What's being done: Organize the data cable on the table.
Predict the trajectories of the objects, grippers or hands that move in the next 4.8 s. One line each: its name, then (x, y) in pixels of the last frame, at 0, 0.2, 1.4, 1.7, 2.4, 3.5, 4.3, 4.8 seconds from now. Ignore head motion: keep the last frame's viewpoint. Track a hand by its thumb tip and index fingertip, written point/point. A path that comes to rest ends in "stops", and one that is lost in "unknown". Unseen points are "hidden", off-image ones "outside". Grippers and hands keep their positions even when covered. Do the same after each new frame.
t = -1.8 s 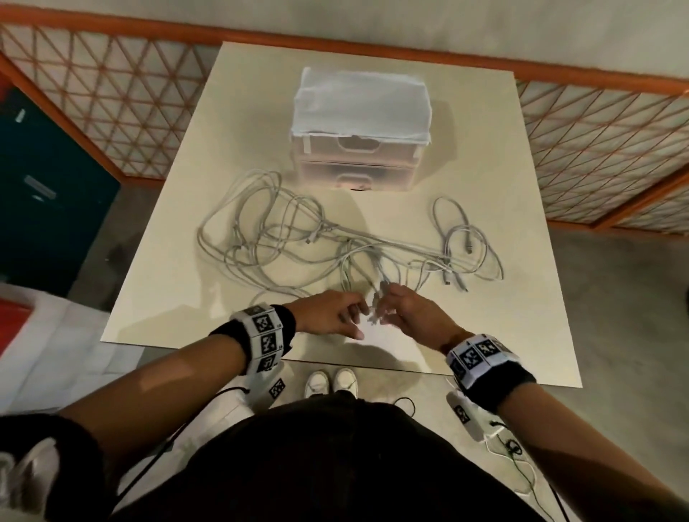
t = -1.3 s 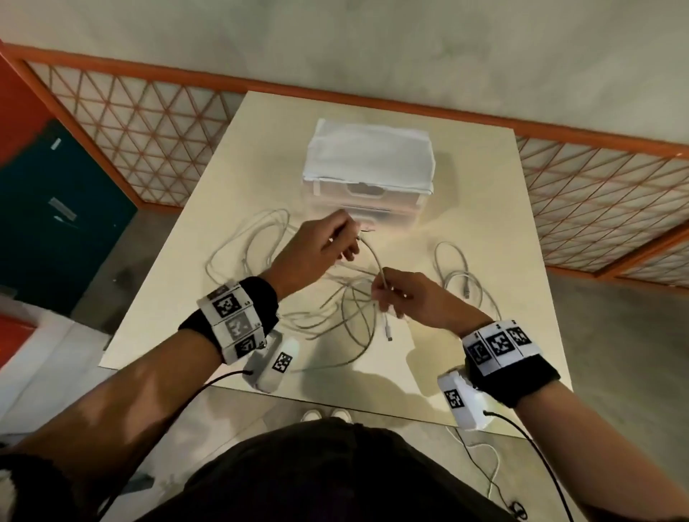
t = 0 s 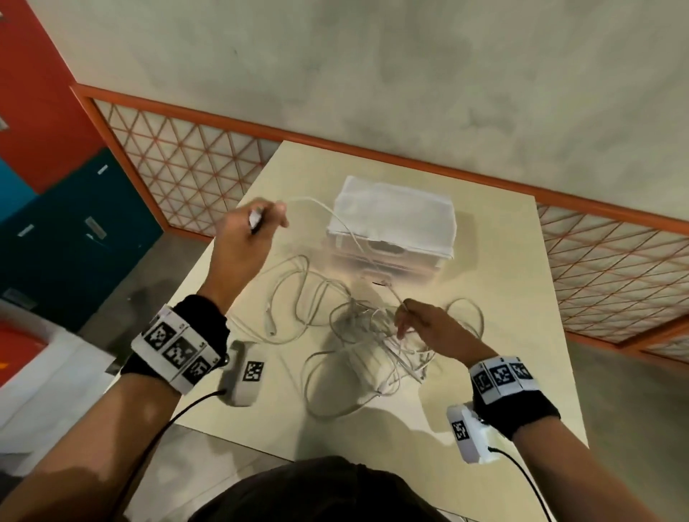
left hand: (281, 202)/(285, 227) (299, 270)/(272, 242) (274, 273)/(282, 271) (334, 268)/(354, 261) (318, 312)/(308, 314) (306, 371)/(283, 376) (325, 419)/(312, 416) (327, 382)/(317, 375)
right hand: (400, 312)/(398, 325) (403, 271)/(395, 281) (405, 246)/(405, 247) (344, 271)/(347, 271) (449, 260)/(430, 257) (439, 333)/(430, 331) (419, 384)/(401, 373) (415, 375)/(409, 359)

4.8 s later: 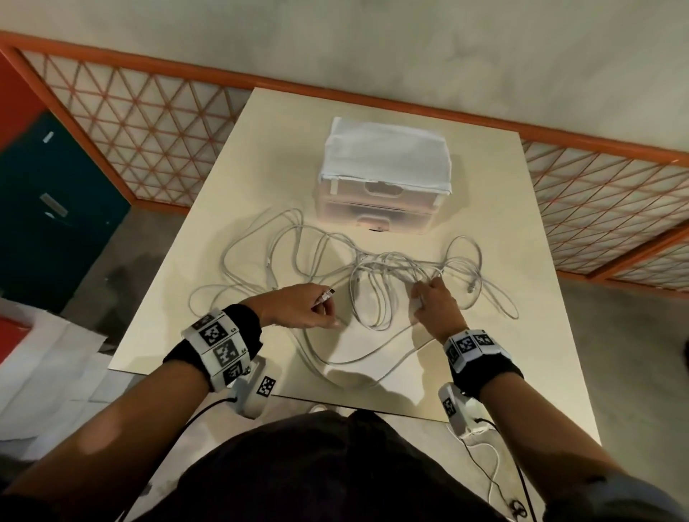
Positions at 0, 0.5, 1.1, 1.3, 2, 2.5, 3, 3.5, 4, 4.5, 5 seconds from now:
left hand: (341, 322)/(331, 317) (340, 289)/(345, 301) (362, 221)/(379, 227) (357, 210)/(370, 229) (325, 206)/(310, 223) (316, 193)/(309, 214) (274, 199)/(257, 193) (349, 214)/(346, 238) (317, 202)/(313, 225) (319, 264)/(310, 272) (320, 350)/(310, 347)
right hand: (420, 311)/(413, 298) (408, 292)/(405, 286) (364, 188)/(370, 181) (382, 170)/(371, 175) (396, 253)/(396, 265) (369, 209)/(374, 227) (425, 232)/(423, 249) (372, 213)/(373, 227) (426, 254)/(418, 264) (452, 171)/(434, 181) (442, 323)/(464, 337)

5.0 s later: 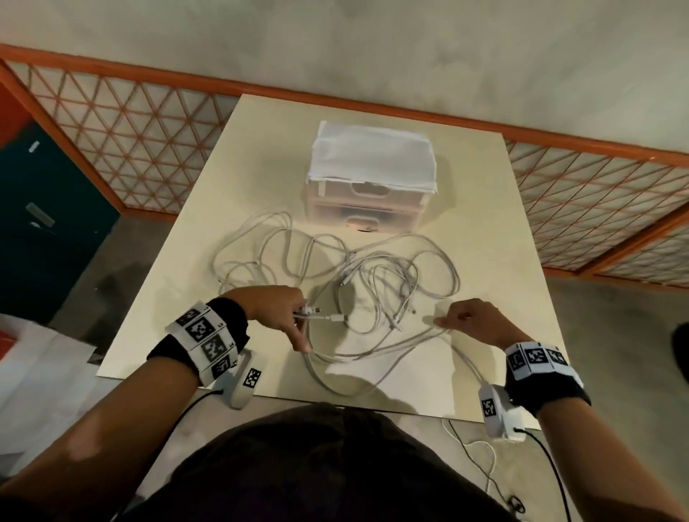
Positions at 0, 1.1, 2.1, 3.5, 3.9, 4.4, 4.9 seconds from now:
bunch of white data cables: (357, 285) (353, 304) (356, 299) (354, 290) (350, 285) (359, 283) (360, 294)
left hand: (311, 350)/(301, 347) (364, 261)/(362, 256) (351, 236)/(342, 234) (339, 203)/(340, 187) (278, 152)/(281, 179) (267, 203)/(264, 212) (270, 218)/(257, 233)
right hand: (431, 320)/(453, 333) (356, 225)/(360, 226) (385, 228)/(376, 234) (356, 207)/(340, 209) (393, 232)/(383, 239) (419, 169)/(408, 174) (432, 170)/(435, 176)

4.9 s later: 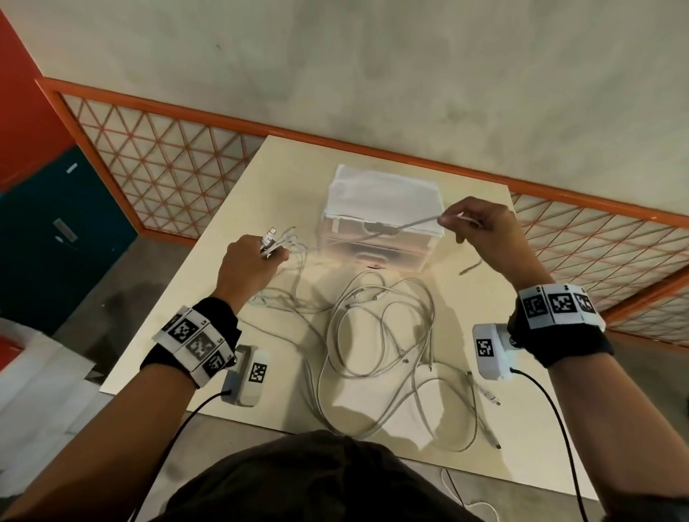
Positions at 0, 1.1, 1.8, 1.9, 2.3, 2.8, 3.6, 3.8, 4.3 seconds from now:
bunch of white data cables: (366, 328) (362, 336) (356, 357) (352, 356) (348, 345) (357, 341) (351, 335) (359, 334) (353, 342)
left hand: (286, 249)/(272, 262) (327, 397)/(305, 392) (368, 344)/(355, 340) (372, 327)/(360, 338) (320, 246)/(324, 274) (293, 237)/(273, 261) (262, 245)/(258, 254) (280, 258)/(273, 256) (338, 265)/(336, 289)
right hand: (440, 216)/(443, 222) (457, 384)/(469, 381) (375, 307)/(389, 306) (363, 299)/(375, 297) (341, 295)/(336, 332) (401, 294)/(435, 310) (409, 265)/(419, 294) (414, 249)/(420, 272) (372, 238)/(382, 265)

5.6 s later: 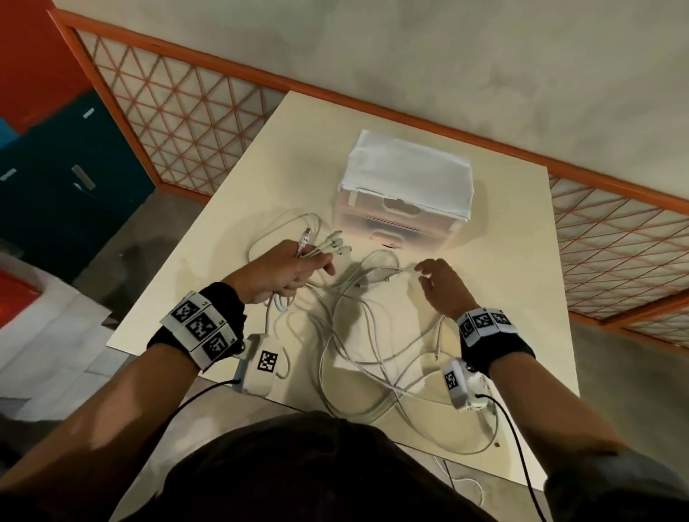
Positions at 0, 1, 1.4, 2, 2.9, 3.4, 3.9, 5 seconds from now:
bunch of white data cables: (361, 323) (362, 320) (363, 327) (382, 318) (368, 325) (340, 316) (314, 312) (330, 308)
left hand: (330, 254)/(332, 276) (349, 233)/(349, 251) (355, 215)/(358, 239) (321, 181)/(322, 215) (300, 187)/(296, 205) (293, 217)/(286, 237) (254, 231)/(226, 255) (325, 202)/(326, 230)
right hand: (424, 282)/(416, 276) (390, 246)/(390, 246) (370, 277)/(379, 286) (457, 243)/(448, 261) (516, 209)/(530, 254) (416, 363)/(440, 365) (388, 299)/(379, 287) (349, 179)/(346, 204)

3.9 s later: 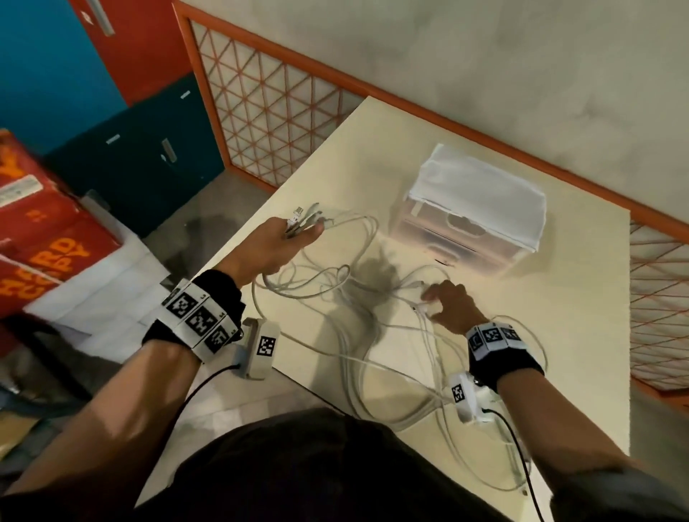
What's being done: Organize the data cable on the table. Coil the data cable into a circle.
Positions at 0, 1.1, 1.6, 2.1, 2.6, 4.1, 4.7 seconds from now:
bunch of white data cables: (361, 312) (385, 310) (382, 288) (416, 286) (443, 268) (422, 295) (422, 297)
left hand: (324, 224)/(295, 241) (402, 208)/(396, 235) (400, 178)/(411, 207) (413, 237)/(387, 227) (433, 267)/(413, 255) (394, 227)/(381, 224) (416, 209)/(414, 240)
right hand: (434, 315)/(426, 301) (430, 190)/(419, 213) (357, 276)/(360, 255) (437, 275)/(443, 275) (458, 211)/(486, 224) (484, 383)/(486, 352) (444, 218)/(447, 211)

